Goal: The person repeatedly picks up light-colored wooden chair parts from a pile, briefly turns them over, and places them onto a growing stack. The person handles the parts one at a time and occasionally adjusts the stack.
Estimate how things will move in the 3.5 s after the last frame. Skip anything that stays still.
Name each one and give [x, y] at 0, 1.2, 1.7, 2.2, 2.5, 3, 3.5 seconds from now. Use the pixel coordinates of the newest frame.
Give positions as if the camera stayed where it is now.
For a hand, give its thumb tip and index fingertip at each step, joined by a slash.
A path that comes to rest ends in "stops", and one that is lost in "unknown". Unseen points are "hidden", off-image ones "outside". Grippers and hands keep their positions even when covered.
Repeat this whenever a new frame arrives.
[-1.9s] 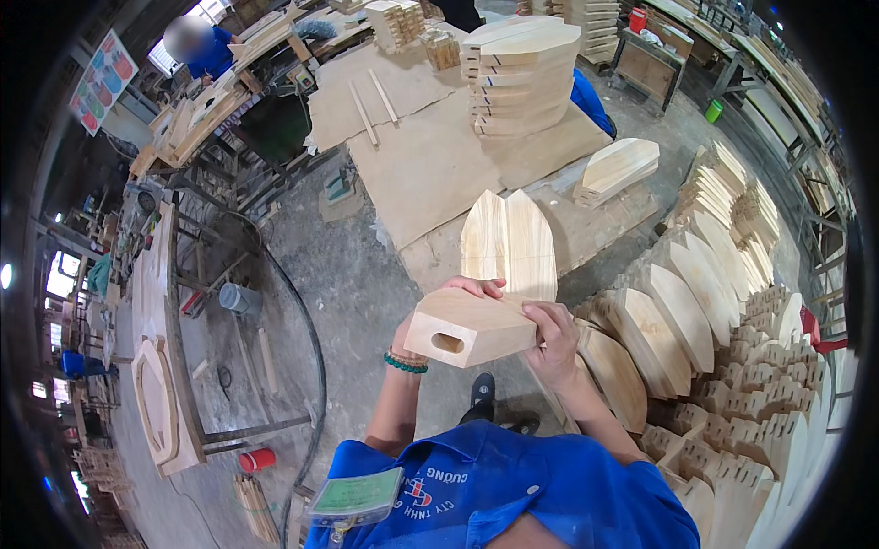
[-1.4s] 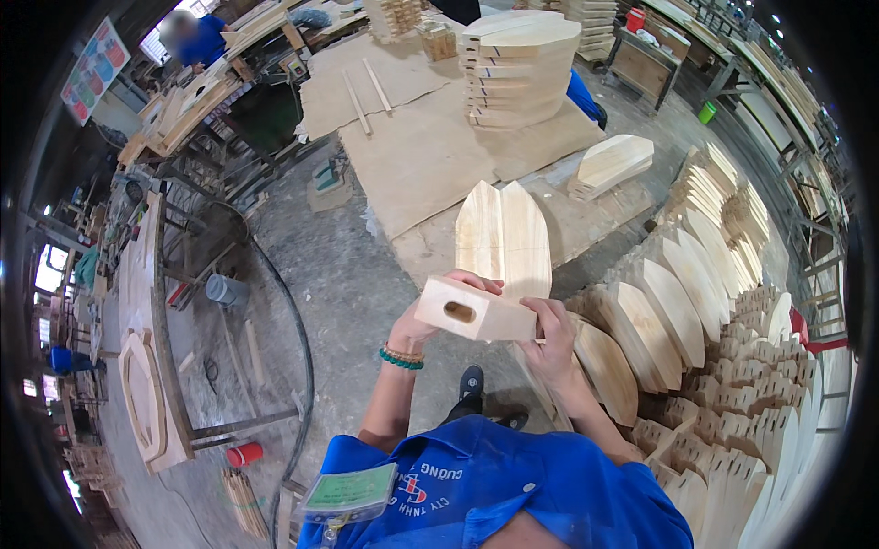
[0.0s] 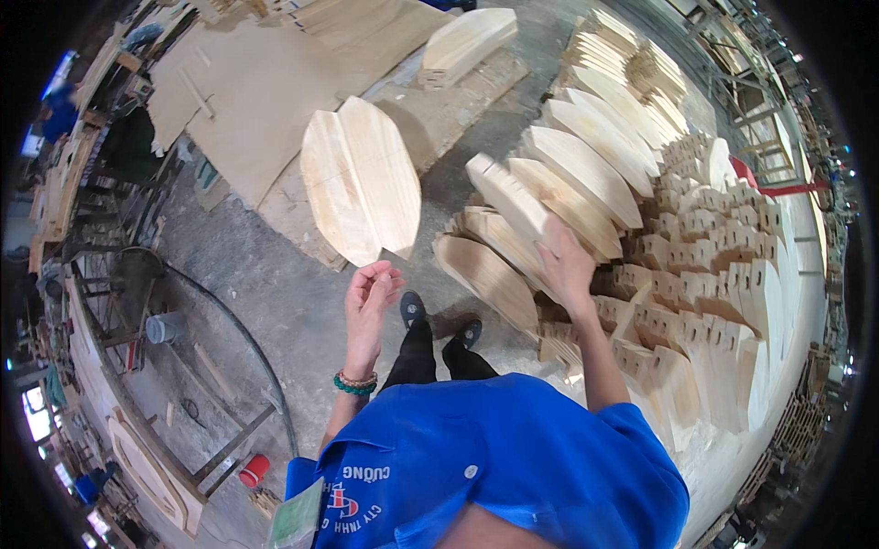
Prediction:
light wooden chair part: [515, 203] [376, 203] [322, 229] [337, 197] [342, 189] stops
light wooden chair part: [483, 280] [483, 280] [483, 280] [483, 280] [483, 280] [487, 278] [511, 219]
left hand: [386, 274]/[389, 264] [370, 227]/[369, 202] [316, 229]/[344, 201] [316, 181]/[308, 175] [345, 177]/[329, 162] [462, 297]/[448, 285] [493, 238]/[483, 223]
right hand: [541, 246]/[553, 216] [412, 195]/[404, 169] [332, 289]/[351, 212] [363, 203]/[382, 164] [507, 259]/[515, 248] [496, 319]/[525, 282] [539, 246]/[558, 215]

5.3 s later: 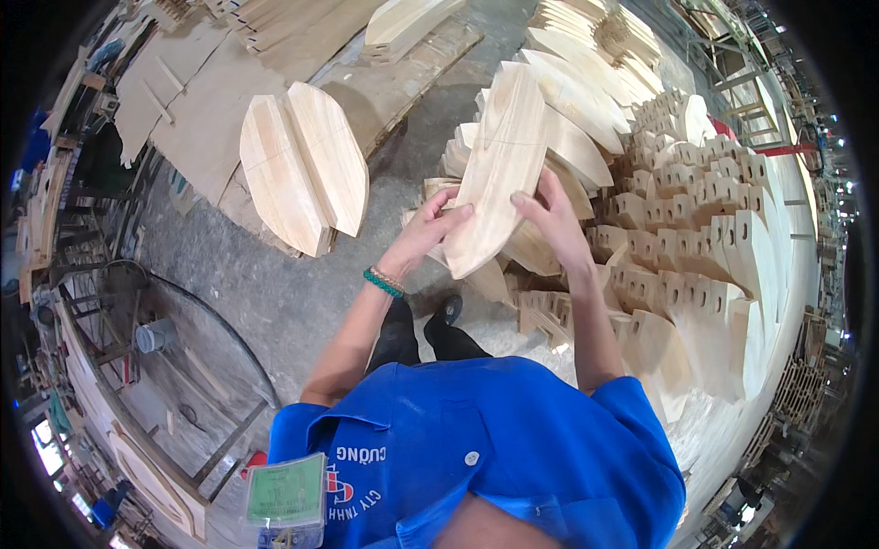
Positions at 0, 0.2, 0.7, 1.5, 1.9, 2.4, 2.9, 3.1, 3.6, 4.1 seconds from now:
light wooden chair part: [497, 167] [486, 204] [552, 133] [521, 124] [351, 128] [324, 168] [329, 144] [313, 137] [323, 141] [323, 141]
left hand: [464, 207]/[468, 198] [450, 208]/[461, 209] [426, 218]/[454, 213] [401, 202]/[421, 192] [358, 140]/[427, 132] [343, 162]/[405, 166] [227, 181]/[237, 177] [260, 166]/[268, 164] [255, 162]/[248, 151] [483, 251]/[479, 251]
right hand: [511, 200]/[535, 158] [514, 207]/[498, 174] [556, 123]/[573, 90] [524, 112]/[546, 81] [507, 93]/[484, 75] [415, 139]/[406, 83] [367, 130]/[380, 103] [345, 127]/[361, 106] [403, 176]/[414, 166] [519, 229]/[560, 229]

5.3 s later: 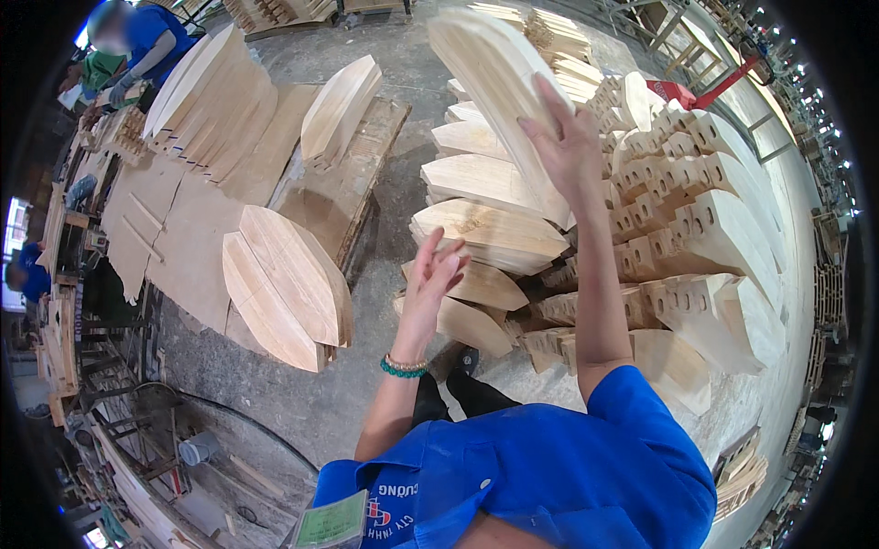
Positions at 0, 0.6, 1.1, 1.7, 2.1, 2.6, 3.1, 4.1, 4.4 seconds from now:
light wooden chair part: [497, 110] [517, 135] [507, 170] [504, 171] [465, 198] [451, 224] [463, 181] [487, 168] [477, 168]
light wooden chair part: [522, 96] [544, 141] [528, 161] [524, 161] [493, 194] [479, 217] [486, 191] [511, 175] [498, 163]
left hand: [452, 256]/[443, 232] [431, 302]/[435, 284] [433, 301]/[438, 285] [454, 296]/[459, 279] [435, 212]/[442, 207] [436, 186]/[461, 199] [490, 266]/[471, 228] [434, 240]/[413, 217] [494, 203]/[471, 192]
right hand: [524, 129]/[538, 85] [522, 117]/[536, 83] [514, 168]/[522, 129] [510, 169]/[515, 131] [515, 187]/[488, 190] [482, 191]/[460, 207] [504, 179]/[493, 175] [509, 169]/[534, 135] [487, 189]/[515, 157]

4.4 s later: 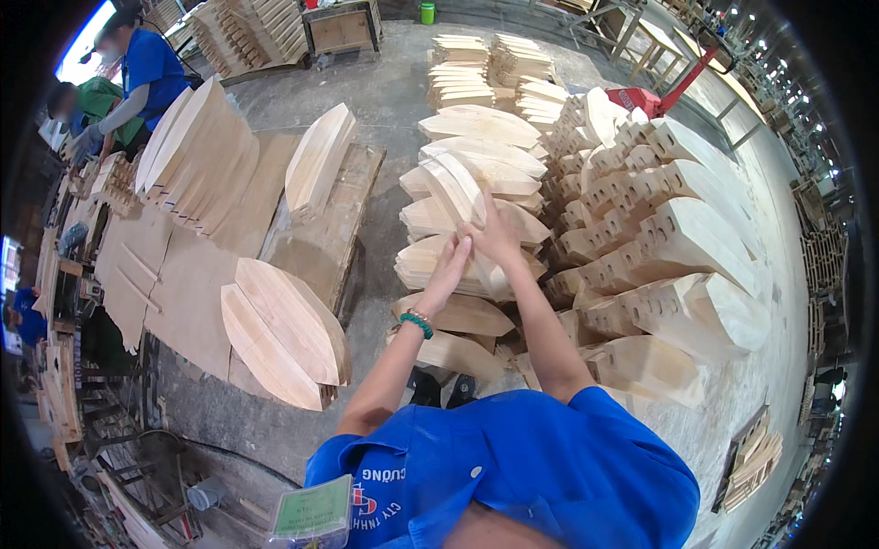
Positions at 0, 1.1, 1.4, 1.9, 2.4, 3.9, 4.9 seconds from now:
light wooden chair part: [450, 206] [432, 240] [418, 244] [380, 290] [276, 332] [287, 320] [287, 320]
light wooden chair part: [470, 199] [485, 224] [480, 226] [461, 235] [402, 243] [397, 275] [387, 274]
left hand: [469, 239]/[448, 229] [408, 252]/[431, 247] [415, 266]/[417, 258] [363, 352]/[357, 318] [285, 402]/[264, 386] [429, 326]/[398, 277] [414, 347]/[379, 317]
right hand: [463, 225]/[486, 190] [503, 233]/[496, 233] [500, 245]/[504, 230] [503, 273]/[504, 237] [445, 267]/[450, 232] [404, 285]/[409, 233] [396, 343]/[414, 268]

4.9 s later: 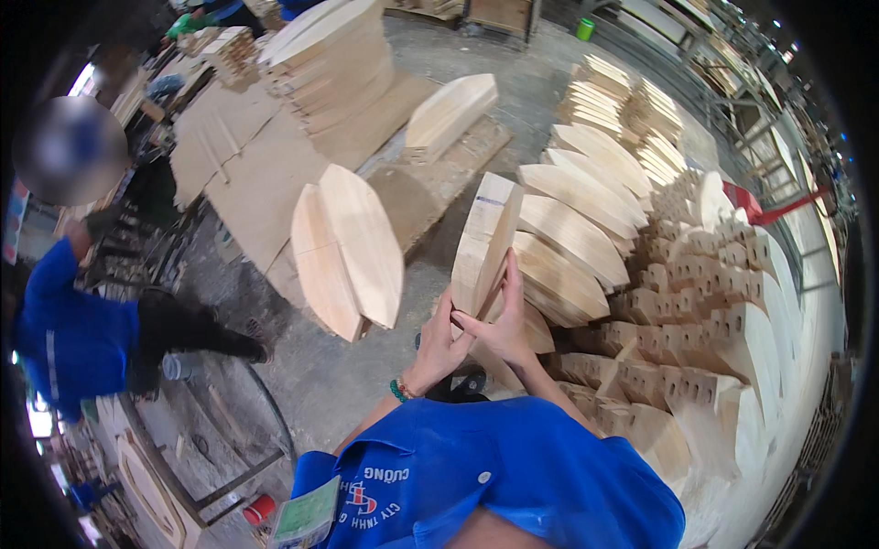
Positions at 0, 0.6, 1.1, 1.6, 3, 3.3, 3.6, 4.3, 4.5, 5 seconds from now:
light wooden chair part: [486, 244] [308, 265] [306, 267] [317, 266] [322, 258] stops
wooden chair part with yellowish stain: hidden hidden hidden hidden [542, 267] [536, 265] [537, 245] [589, 215] [602, 229] [607, 195]
light wooden chair part: hidden hidden hidden hidden [528, 284] [521, 282] [524, 258] [602, 215] [612, 231] [620, 194]
left hand: [473, 323]/[455, 281] [286, 267]/[284, 257] [286, 272]/[295, 266] [303, 262]/[304, 251] [294, 260]/[293, 254] [294, 260]/[289, 252] [411, 264]/[403, 240] [552, 243]/[544, 224] [537, 273]/[535, 256] [494, 274]/[499, 262]
right hand: [461, 311]/[510, 251] [529, 285]/[525, 271] [367, 258]/[372, 229] [331, 255]/[324, 250] [559, 305]/[593, 274] [544, 296]/[568, 257] [539, 291]/[579, 260] [603, 222]/[623, 200] [602, 229]/[613, 205] [608, 216]/[620, 191]

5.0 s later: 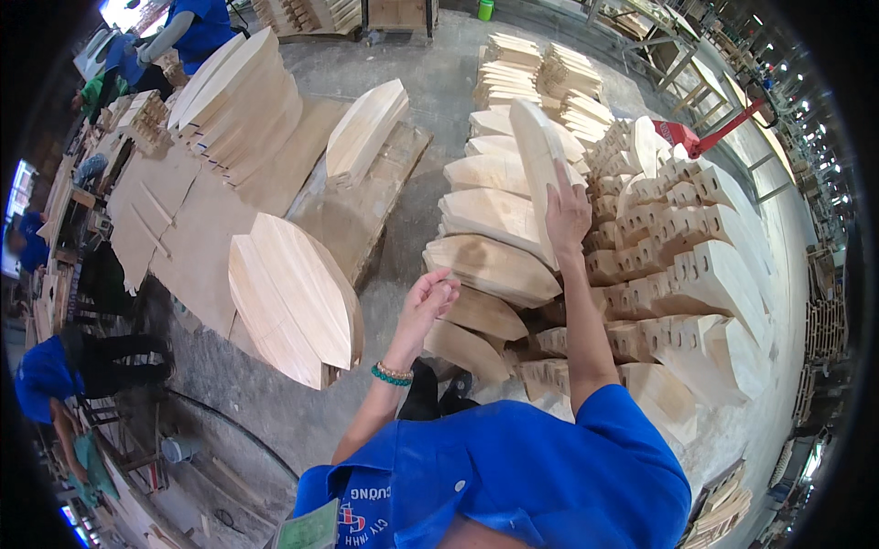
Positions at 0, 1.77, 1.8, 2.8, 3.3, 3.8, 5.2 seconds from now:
wooden chair part with yellowish stain: [541, 172] [452, 276] [449, 276] [415, 260] [424, 269] [315, 272] [258, 311]
light wooden chair part: [555, 167] [458, 287] [455, 287] [408, 271] [420, 283] [267, 317] [242, 312]
left hand: [447, 283]/[449, 269] [442, 269]/[440, 263] [439, 268]/[439, 264] [411, 296]/[397, 266] [416, 310]/[403, 274] [254, 324]/[232, 317] [241, 321]/[247, 316]
right hand: [547, 192]/[554, 165] [501, 291]/[491, 268] [496, 291]/[487, 267] [457, 295]/[449, 255] [460, 298]/[449, 265] [329, 272]/[323, 253] [400, 255]/[390, 253]

